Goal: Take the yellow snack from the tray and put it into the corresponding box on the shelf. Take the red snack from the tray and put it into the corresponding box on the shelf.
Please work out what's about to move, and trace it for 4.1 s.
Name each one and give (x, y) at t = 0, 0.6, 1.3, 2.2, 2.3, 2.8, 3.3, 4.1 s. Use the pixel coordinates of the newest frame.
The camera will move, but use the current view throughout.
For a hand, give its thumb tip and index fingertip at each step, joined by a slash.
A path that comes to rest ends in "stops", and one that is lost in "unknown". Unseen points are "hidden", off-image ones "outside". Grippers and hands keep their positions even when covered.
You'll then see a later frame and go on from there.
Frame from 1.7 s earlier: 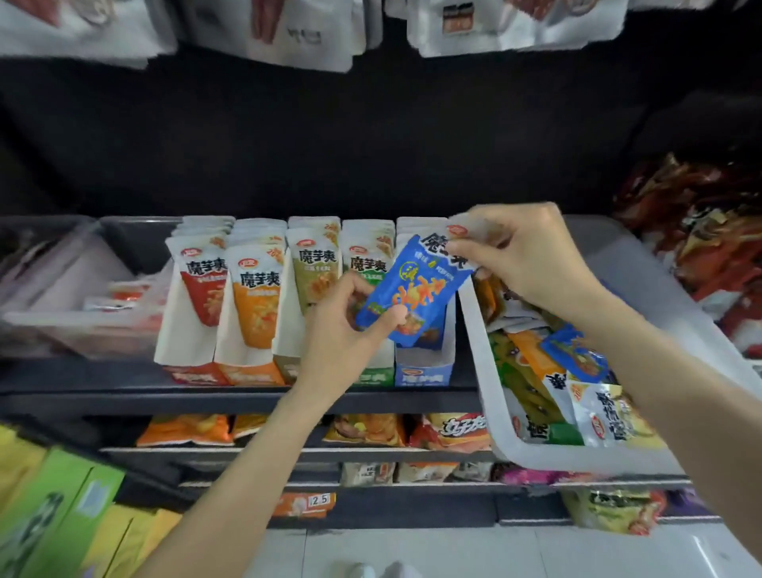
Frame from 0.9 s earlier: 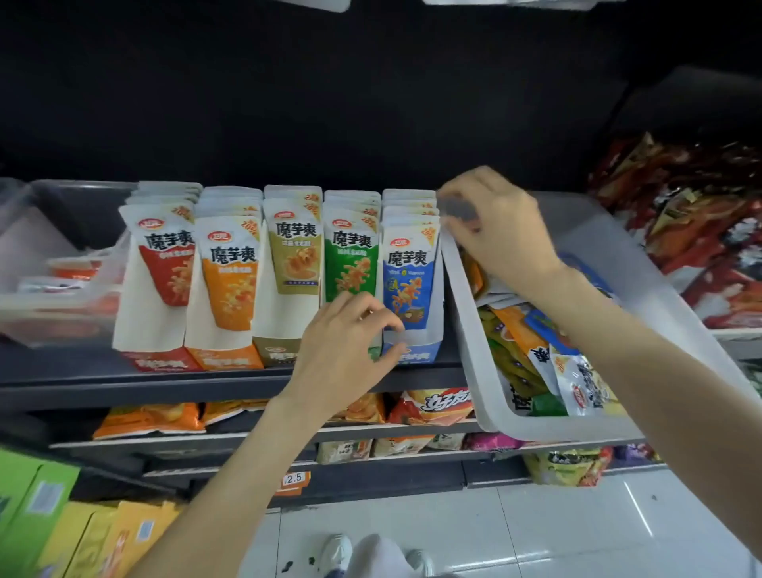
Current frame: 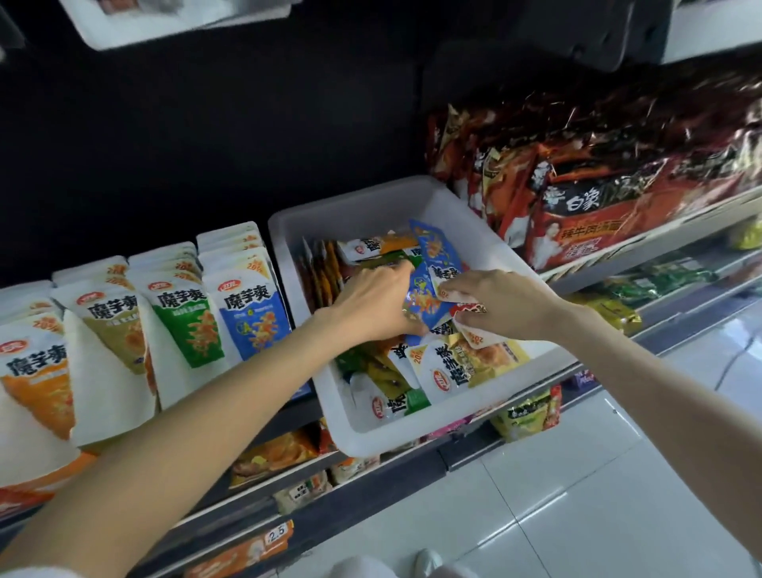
blue snack packet: (426, 298) (351, 249) (247, 312) (246, 299) (246, 299) (246, 299) (246, 299) hidden
blue snack packet: (437, 250) (437, 250) (437, 250) (437, 250) (437, 250) (394, 262) (305, 246) (238, 311)
left hand: (432, 327)/(411, 269) (329, 280)/(321, 225) (223, 344)/(203, 318) (403, 318)/(408, 286) (406, 314)/(411, 294) (365, 226)/(376, 222) (328, 283)/(296, 216) (226, 328)/(198, 288)
right hand: (453, 310)/(437, 282) (393, 232)/(401, 200) (231, 265)/(222, 250) (423, 336)/(408, 295) (429, 338)/(411, 296) (425, 250)/(427, 251) (309, 240)/(299, 229) (244, 276)/(231, 241)

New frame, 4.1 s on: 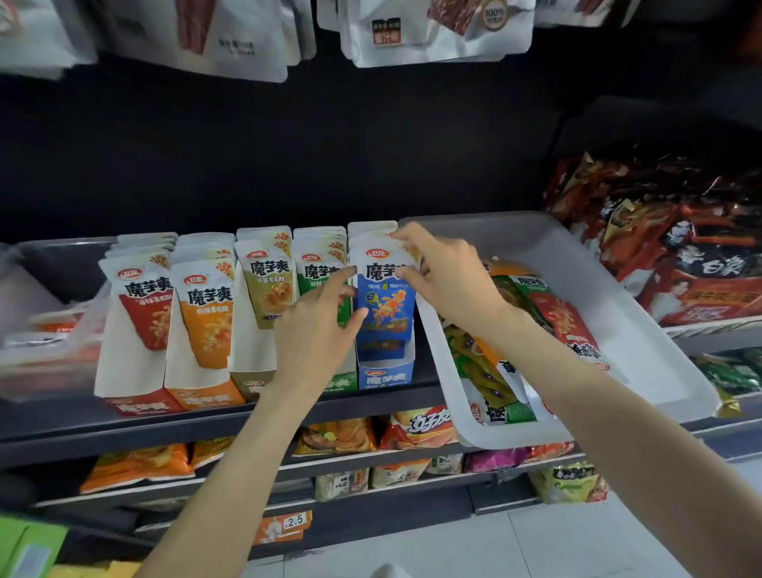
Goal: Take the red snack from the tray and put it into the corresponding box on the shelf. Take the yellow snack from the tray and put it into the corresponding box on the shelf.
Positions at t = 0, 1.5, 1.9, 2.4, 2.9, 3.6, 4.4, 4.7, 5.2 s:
red snack packet: (568, 328) (539, 273) (469, 264) (376, 292) (200, 238) (141, 301) (147, 302) stops
yellow snack packet: (595, 390) (595, 390) (595, 390) (595, 390) (595, 390) (595, 390) (595, 390) (595, 390) (558, 348)
left hand: (365, 305)/(352, 265) (502, 265)/(498, 268) (438, 273)/(462, 253) (362, 288)/(360, 257) (172, 296)/(143, 271) (176, 361)/(168, 340) (440, 329)/(447, 306) (517, 358)/(515, 326) (525, 345)/(530, 310)
right hand: (398, 264)/(395, 232) (601, 288)/(595, 273) (518, 251)/(530, 221) (404, 247)/(394, 218) (219, 225)/(232, 228) (148, 263)/(149, 257) (517, 339)/(509, 320) (544, 390)/(527, 335) (548, 340)/(546, 321)

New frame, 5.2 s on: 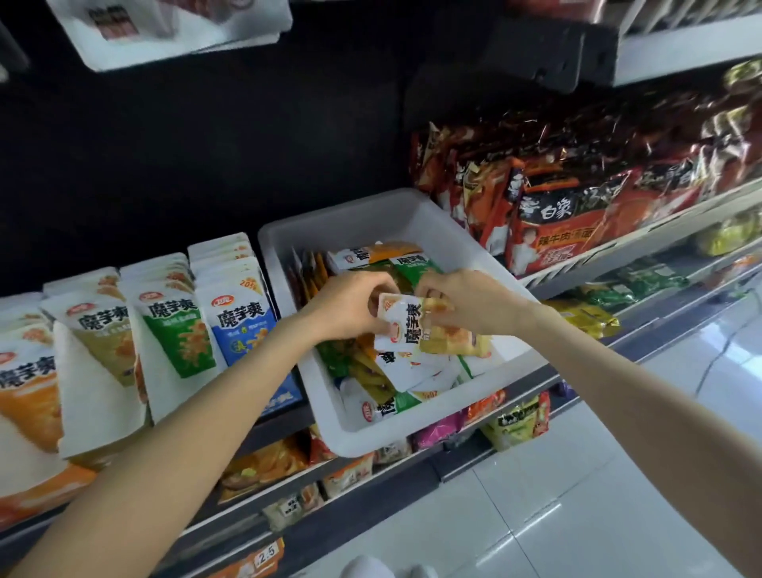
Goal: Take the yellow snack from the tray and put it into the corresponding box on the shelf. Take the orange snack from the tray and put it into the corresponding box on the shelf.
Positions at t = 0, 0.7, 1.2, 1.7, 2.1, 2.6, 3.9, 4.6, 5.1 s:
yellow snack packet: (429, 325) (296, 294) (13, 289) (97, 349) stops
orange snack packet: (378, 340) (378, 340) (378, 340) (380, 338) (381, 335) (382, 332) (370, 278) (7, 317) outside
left hand: (401, 329)/(401, 293) (262, 322)/(262, 281) (80, 436)/(65, 419) (83, 450)/(83, 448) (35, 421)/(21, 395) (380, 335)/(385, 313) (357, 247)/(344, 240) (4, 438)/outside outside
right hand: (422, 319)/(420, 299) (319, 281)/(327, 265) (69, 244)/(107, 249) (98, 310)/(103, 294) (117, 288)/(109, 274) (410, 364)/(405, 323) (388, 238)/(398, 224) (53, 252)/(48, 246) outside

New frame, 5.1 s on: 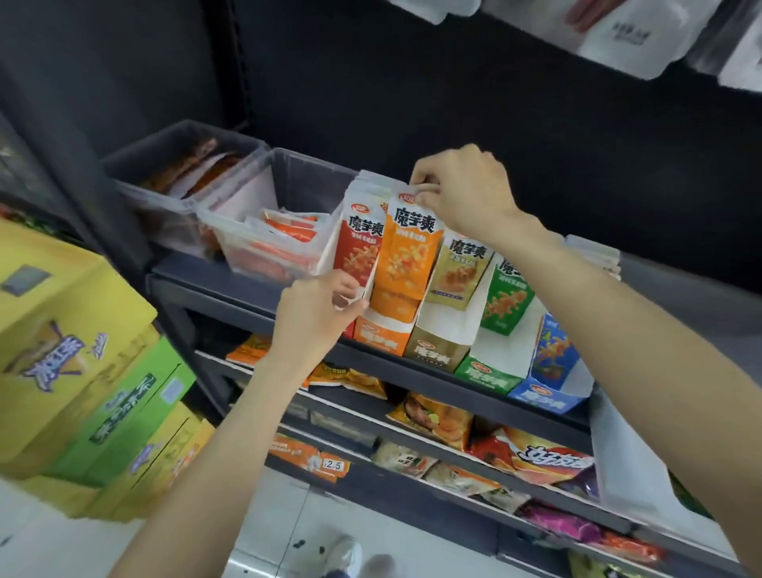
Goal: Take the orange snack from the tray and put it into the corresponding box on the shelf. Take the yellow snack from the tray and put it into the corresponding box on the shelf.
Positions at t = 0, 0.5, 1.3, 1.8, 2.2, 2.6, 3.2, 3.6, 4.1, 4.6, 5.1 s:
orange snack packet: (411, 242) (416, 264) stops
yellow snack packet: hidden hidden (723, 471) outside outside (656, 264) (481, 237) (465, 265) stops
yellow snack packet: hidden hidden hidden hidden hidden hidden hidden hidden (757, 471) (721, 471) outside
left hand: (368, 294)/(356, 282) (373, 288)/(362, 278) (727, 473)/(749, 435) outside outside (621, 275)/(629, 231) (456, 249)/(456, 230) (449, 265)/(457, 240) (602, 282)/(605, 268) (698, 471)/(730, 431) outside
right hand: (419, 185)/(411, 182) (440, 208)/(440, 191) (729, 494)/(741, 459) outside (758, 365)/outside (667, 255)/(700, 232) (511, 209)/(516, 233) (494, 228)/(498, 215) (729, 348)/(727, 334) (705, 495)/(725, 451) outside

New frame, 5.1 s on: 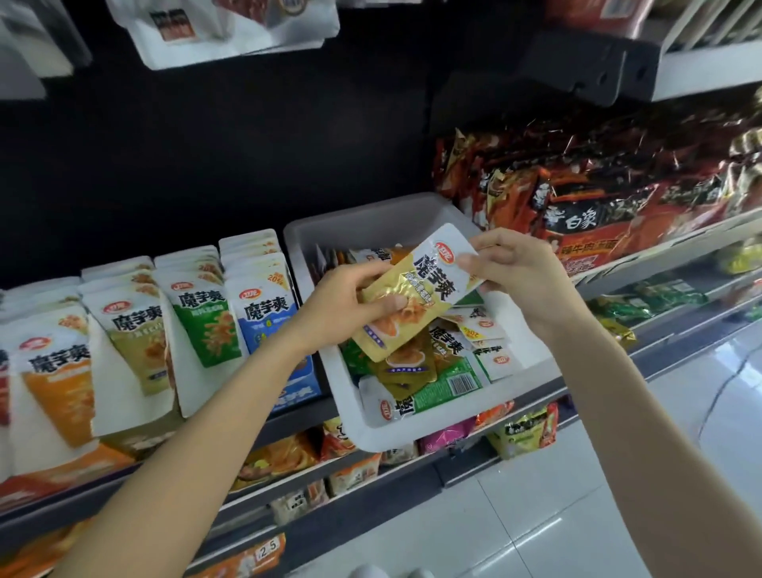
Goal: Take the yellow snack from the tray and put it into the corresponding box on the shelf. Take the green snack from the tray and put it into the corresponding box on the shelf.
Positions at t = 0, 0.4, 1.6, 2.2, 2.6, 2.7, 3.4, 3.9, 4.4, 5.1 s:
yellow snack packet: (414, 293) (291, 273) (127, 341) (131, 335) stops
green snack packet: (445, 283) (445, 283) (445, 283) (445, 283) (429, 296) (420, 311) (428, 280) (309, 252) (172, 285) (202, 327)
left hand: (410, 298)/(412, 279) (269, 295)/(278, 279) (120, 378)/(89, 368) (373, 304)/(379, 277) (423, 286)/(408, 268) (427, 296)/(409, 268) (434, 299)/(396, 213) (290, 296)/(271, 228) (180, 353)/(149, 315) (179, 337)/(153, 311)
right hand: (457, 256)/(464, 250) (315, 252)/(335, 252) (132, 308)/(117, 277) (446, 303)/(454, 282) (432, 342)/(419, 307) (430, 357)/(415, 336) (449, 264)/(450, 226) (322, 241)/(333, 185) (182, 246)/(185, 233) (212, 262)/(212, 253)

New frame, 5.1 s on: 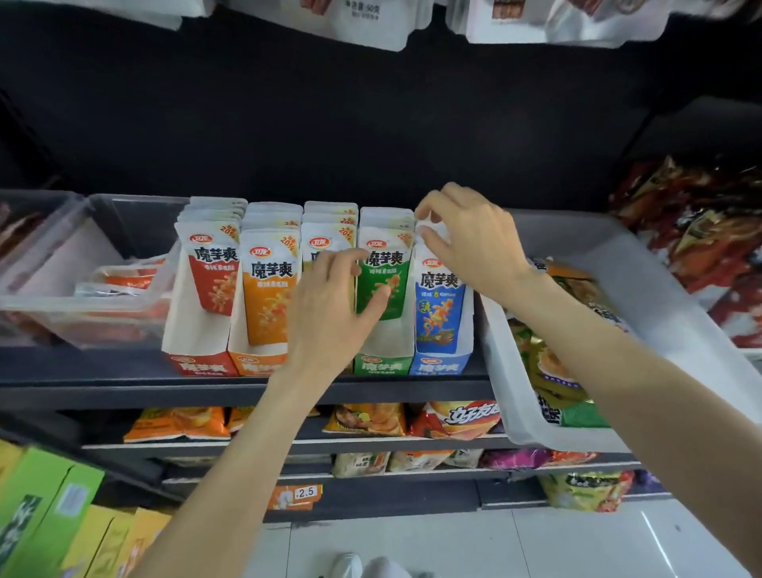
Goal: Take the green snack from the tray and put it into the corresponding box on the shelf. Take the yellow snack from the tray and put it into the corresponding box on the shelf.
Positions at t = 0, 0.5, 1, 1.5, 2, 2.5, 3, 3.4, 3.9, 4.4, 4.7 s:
yellow snack packet: (557, 372) (557, 372) (567, 368) (586, 342) (561, 304) (415, 236) (319, 273) (327, 271) stops
left hand: (384, 283)/(366, 253) (533, 347)/(519, 319) (592, 392)/(537, 335) (598, 352)/(616, 296) (562, 316)/(559, 267) (341, 303)/(337, 271) (302, 321)/(293, 289) (305, 323)/(296, 289) (490, 317)/(494, 306) (500, 275)/(523, 283) (516, 291)/(526, 290)
right hand: (425, 225)/(427, 217) (577, 386)/(558, 338) (590, 367)/(572, 345) (626, 310)/(627, 280) (609, 294)/(594, 278) (442, 205)/(445, 208) (319, 231)/(320, 228) (343, 252)/(339, 226) (600, 320)/(589, 310) (553, 344)/(539, 293) (553, 342)/(537, 291)

